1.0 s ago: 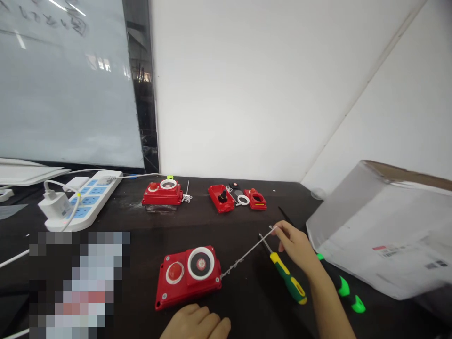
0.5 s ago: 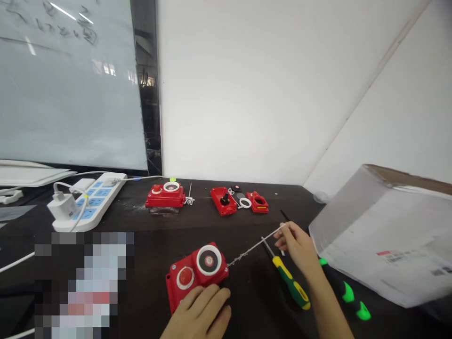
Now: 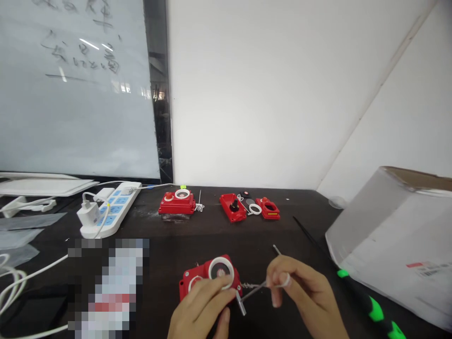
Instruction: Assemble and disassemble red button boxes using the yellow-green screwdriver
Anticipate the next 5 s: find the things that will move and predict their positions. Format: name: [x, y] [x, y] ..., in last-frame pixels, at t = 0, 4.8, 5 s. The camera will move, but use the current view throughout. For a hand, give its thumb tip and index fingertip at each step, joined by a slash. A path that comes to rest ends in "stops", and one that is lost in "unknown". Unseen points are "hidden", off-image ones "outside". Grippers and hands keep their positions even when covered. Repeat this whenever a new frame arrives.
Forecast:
red button box with white ring: [210, 281] [197, 278] [197, 278]
small T-shaped metal hammer: [254, 292] [236, 303] [236, 304]
white knotted string: [251, 286] [239, 295] [240, 296]
right hand: [278, 273]/[275, 290] [251, 286]/[245, 290] [251, 288]/[247, 294]

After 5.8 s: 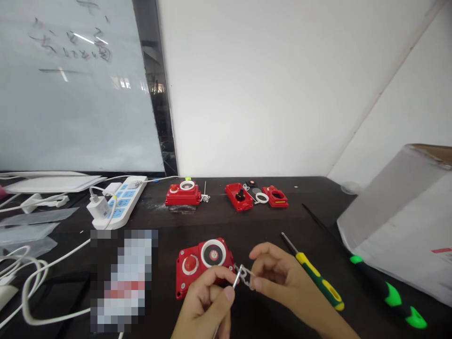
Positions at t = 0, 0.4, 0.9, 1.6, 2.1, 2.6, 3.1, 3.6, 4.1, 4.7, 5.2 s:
red button box with white ring: [204, 266] [204, 266] [204, 266] [204, 266] [204, 266] [204, 266] [208, 265] [226, 260] [224, 262] [221, 257] [222, 257]
yellow-green screwdriver: [314, 273] [314, 273] [314, 273] [314, 273] [314, 273] [314, 273] [315, 270] [372, 246] hidden [262, 205] [259, 208]
small T-shaped metal hammer: [234, 286] [237, 302] [222, 300] [296, 216] [297, 226] [293, 224] stops
white knotted string: [246, 275] [256, 260] [248, 282] [248, 282] [248, 282] [248, 282] [248, 282] [255, 259] [250, 271] [235, 294] [235, 295]
left hand: [235, 282]/[237, 287] [236, 298]/[242, 300] [225, 273]/[226, 277] [229, 278]/[221, 255] unknown
right hand: [252, 282]/[250, 260] [273, 243]/[275, 244] [254, 287]/[248, 284] [294, 231]/[290, 233] [300, 232]/[300, 231] [310, 231]/[313, 230] [308, 277]/[308, 267] [340, 241]/[345, 229] [312, 198]/[318, 196] [282, 198]/[290, 194] [282, 199]/[291, 197]

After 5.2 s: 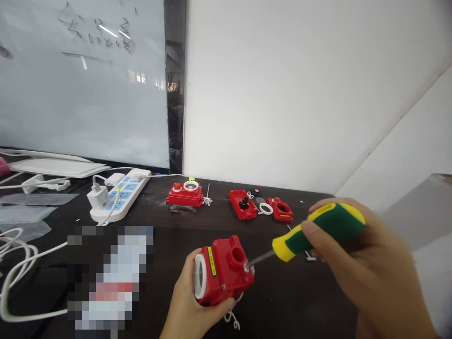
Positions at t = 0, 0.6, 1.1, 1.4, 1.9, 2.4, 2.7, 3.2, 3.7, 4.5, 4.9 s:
yellow-green screwdriver: [309, 236] [312, 236] [309, 238] [300, 232] [290, 224] [295, 226] [296, 225] [297, 225] [301, 225] [302, 226] [304, 227]
white knotted string: [232, 315] [233, 316] [234, 316] [234, 318] [234, 317] [234, 317] [236, 317] [237, 313] [237, 312] [238, 309] [239, 306]
right hand: [304, 219]/[312, 216] [305, 220]/[313, 216] [303, 218]/[314, 208] [290, 212]/[314, 187] [290, 216]/[305, 181] [290, 215]/[317, 190] [303, 211]/[313, 181] [296, 212]/[318, 179] [309, 216]/[325, 181] [312, 217]/[323, 180] [313, 218]/[322, 177]

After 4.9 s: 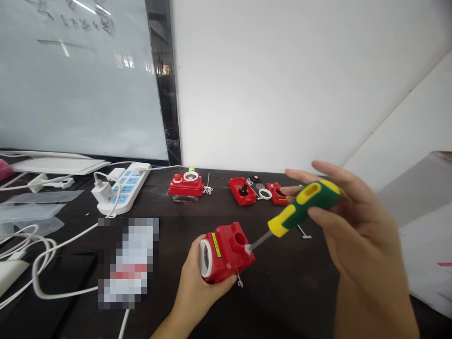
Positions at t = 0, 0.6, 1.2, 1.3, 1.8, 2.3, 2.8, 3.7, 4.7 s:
yellow-green screwdriver: [297, 211] [300, 214] [299, 211] [298, 211] [301, 212] [301, 212] [305, 218] [303, 195] [318, 197]
white knotted string: [239, 280] [240, 279] [240, 278] [240, 277] [239, 276] [239, 276] [239, 276] [263, 230] [274, 222]
right hand: [303, 204]/[315, 163] [300, 216]/[311, 170] [291, 217]/[308, 171] [285, 212]/[309, 168] [286, 208]/[319, 161] [283, 207]/[315, 167] [307, 225]/[317, 173] [296, 194]/[302, 170] [319, 189]/[335, 183]

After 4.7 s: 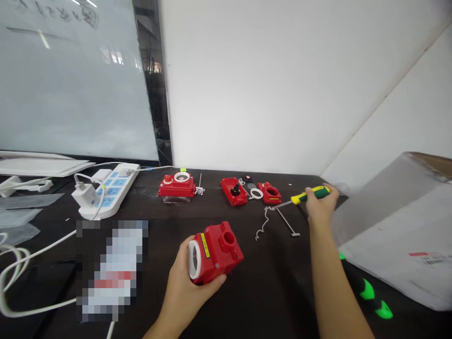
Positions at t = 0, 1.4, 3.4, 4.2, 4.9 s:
red button box with white ring: [215, 253] [218, 265] stops
yellow-green screwdriver: [306, 196] [293, 196] [362, 195] [276, 220] [269, 229]
white knotted string: [264, 221] [277, 226] stops
left hand: [217, 270]/[198, 239] [214, 280]/[218, 239] [239, 293]/[249, 273] [215, 278]/[217, 248] [211, 279]/[215, 242]
right hand: [307, 188]/[321, 182] [288, 188]/[294, 175] [361, 180]/[370, 167] [281, 206]/[283, 203] [265, 223]/[275, 206]

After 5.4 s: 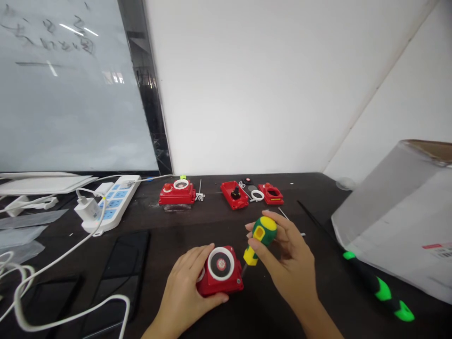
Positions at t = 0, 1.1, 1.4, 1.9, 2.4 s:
yellow-green screwdriver: [257, 243] [250, 248] [247, 244] [245, 249] [240, 249]
right hand: [252, 238]/[262, 215] [247, 249]/[254, 222] [245, 242]/[252, 220] [241, 222]/[244, 228] [237, 228]/[242, 237]

